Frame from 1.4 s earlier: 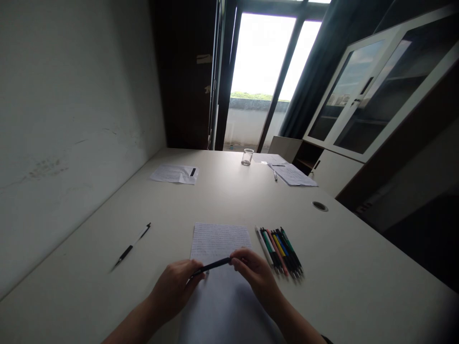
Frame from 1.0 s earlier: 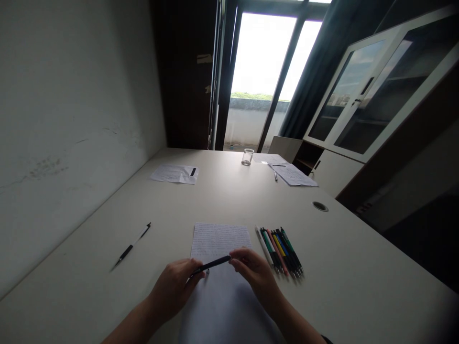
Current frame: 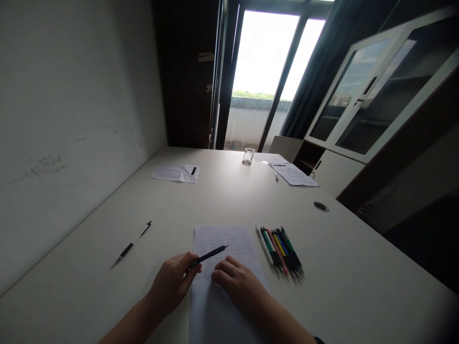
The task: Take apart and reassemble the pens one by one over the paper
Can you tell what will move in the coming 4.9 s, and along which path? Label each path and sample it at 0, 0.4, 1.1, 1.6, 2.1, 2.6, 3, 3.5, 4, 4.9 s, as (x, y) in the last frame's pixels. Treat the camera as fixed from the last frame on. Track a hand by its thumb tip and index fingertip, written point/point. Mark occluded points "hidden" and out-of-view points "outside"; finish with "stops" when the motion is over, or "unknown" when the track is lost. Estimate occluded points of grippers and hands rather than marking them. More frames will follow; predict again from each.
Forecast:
dark green pen: (205, 257) (206, 259) (207, 261) (209, 262) (210, 264) stops
dark pen tip cone: (222, 260) (234, 250) (232, 252) hidden hidden hidden hidden hidden hidden hidden
right hand: (216, 279)/(212, 282) (236, 252)/(234, 251) (237, 254)/(234, 253) (232, 258)/(231, 258) (231, 261)/(230, 261) (231, 260)/(232, 274) (232, 261)/(229, 255) (234, 259)/(232, 254) (236, 257)/(232, 260) (235, 258)/(239, 275)

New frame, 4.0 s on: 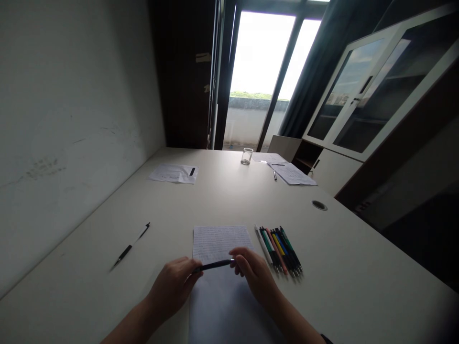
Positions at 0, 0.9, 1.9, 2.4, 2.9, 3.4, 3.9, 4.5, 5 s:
dark green pen: (212, 266) (212, 266) (214, 276) (245, 252) (294, 243) (323, 238) (312, 239) (309, 236) (281, 255)
left hand: (199, 272)/(203, 272) (201, 272)/(204, 268) (203, 273)/(207, 269) (198, 267)/(200, 266) (199, 268)/(202, 270) (199, 268)/(202, 271) (201, 271)/(205, 275) (207, 309)/(225, 290) (201, 306)/(219, 295)
right hand: (236, 257)/(232, 261) (234, 259)/(238, 275) (222, 282)/(220, 277) (246, 265)/(250, 238) (292, 244)/(312, 223) (319, 242)/(347, 225) (313, 240)/(334, 224) (304, 239)/(327, 224) (272, 242)/(264, 246)

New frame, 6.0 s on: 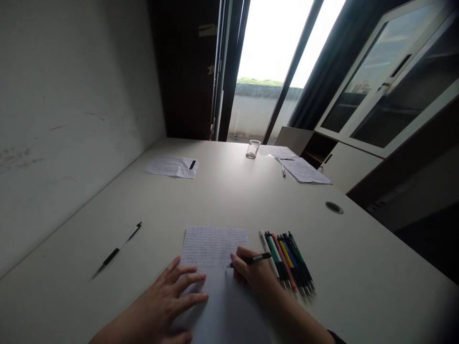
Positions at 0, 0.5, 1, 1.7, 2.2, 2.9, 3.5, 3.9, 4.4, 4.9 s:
dark green pen: (252, 260) (251, 261) (251, 261) (251, 259) (251, 262) (257, 269) (257, 274) stops
left hand: (182, 337)/(210, 301) outside/(210, 299) stops
right hand: (230, 255)/(237, 267) (230, 257)/(237, 268) (231, 256)/(238, 268) (231, 255)/(238, 267) (231, 258)/(239, 268) (234, 253)/(226, 262) (234, 267)/(241, 275) stops

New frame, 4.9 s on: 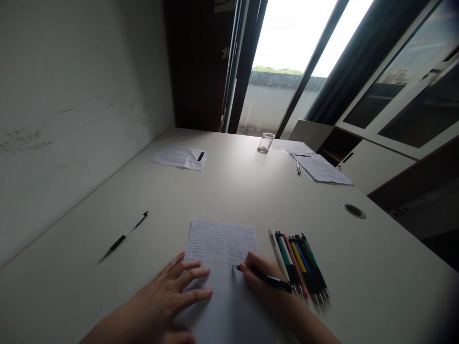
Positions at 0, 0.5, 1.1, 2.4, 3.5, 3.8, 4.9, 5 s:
dark green pen: (265, 277) (265, 277) (268, 275) hidden (325, 262) (331, 265) (341, 279) (341, 279)
white pen with black grip: (125, 236) (125, 236) (125, 236) (125, 236) (125, 236) (128, 233) (178, 255) (180, 254)
left hand: outside/(214, 296) outside/(214, 296) outside/(214, 296) outside/(213, 301) (174, 259)/(181, 252) (134, 231)/(133, 225) (179, 251)/(172, 218) (179, 249)/(173, 218)

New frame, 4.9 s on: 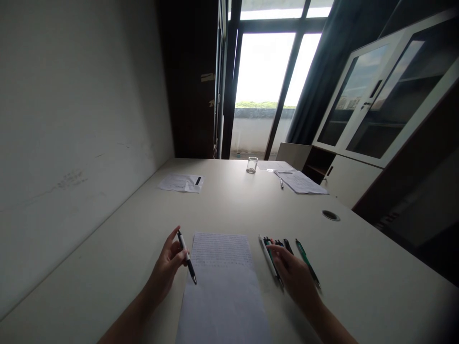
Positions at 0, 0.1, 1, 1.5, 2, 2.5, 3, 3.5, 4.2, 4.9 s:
white pen with black grip: (186, 255) (187, 254) (191, 251) (200, 259) (207, 265) stops
left hand: (186, 249)/(180, 228) (187, 248)/(180, 228) (188, 248)/(175, 228) (199, 260)/(190, 250) (204, 267)/(200, 265) (207, 265)/(202, 266) stops
right hand: (275, 255)/(269, 249) (275, 257)/(269, 250) (250, 270)/(241, 263) (223, 275)/(219, 277) (230, 274)/(226, 279) (233, 273)/(228, 275) (229, 274)/(225, 264) (231, 272)/(229, 271) (230, 272)/(228, 272) (227, 274)/(228, 266)

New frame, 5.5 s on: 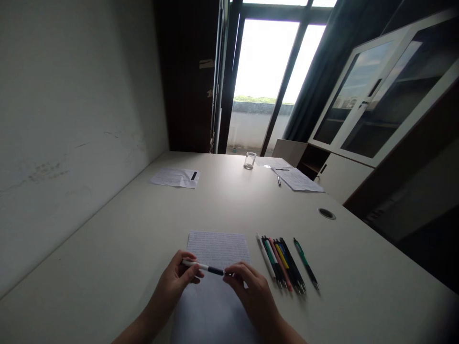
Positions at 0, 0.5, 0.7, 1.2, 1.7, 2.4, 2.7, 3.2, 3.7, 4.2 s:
white pen with black grip: (202, 267) (193, 271) (191, 270) (180, 259) (157, 249) (156, 250) (160, 251) (172, 258) (166, 255) (162, 252)
silver pen tip cone: (225, 273) (220, 280) (219, 281) (222, 278) (208, 281) (191, 284) stops
left hand: (199, 263)/(195, 260) (199, 270)/(192, 253) (196, 268)/(190, 252) (185, 259)/(181, 246) (166, 247)/(162, 237) (165, 247)/(161, 237) (168, 249)/(166, 239) (179, 259)/(179, 246) (172, 254)/(170, 241) (169, 251)/(165, 238)
right hand: (227, 277)/(226, 276) (220, 284)/(224, 289) (220, 283)/(224, 287) (223, 280)/(222, 279) (212, 283)/(204, 285) (200, 291)/(191, 288) (205, 266)/(201, 268) (199, 267)/(197, 268) (204, 264)/(202, 266) (210, 259)/(208, 260)

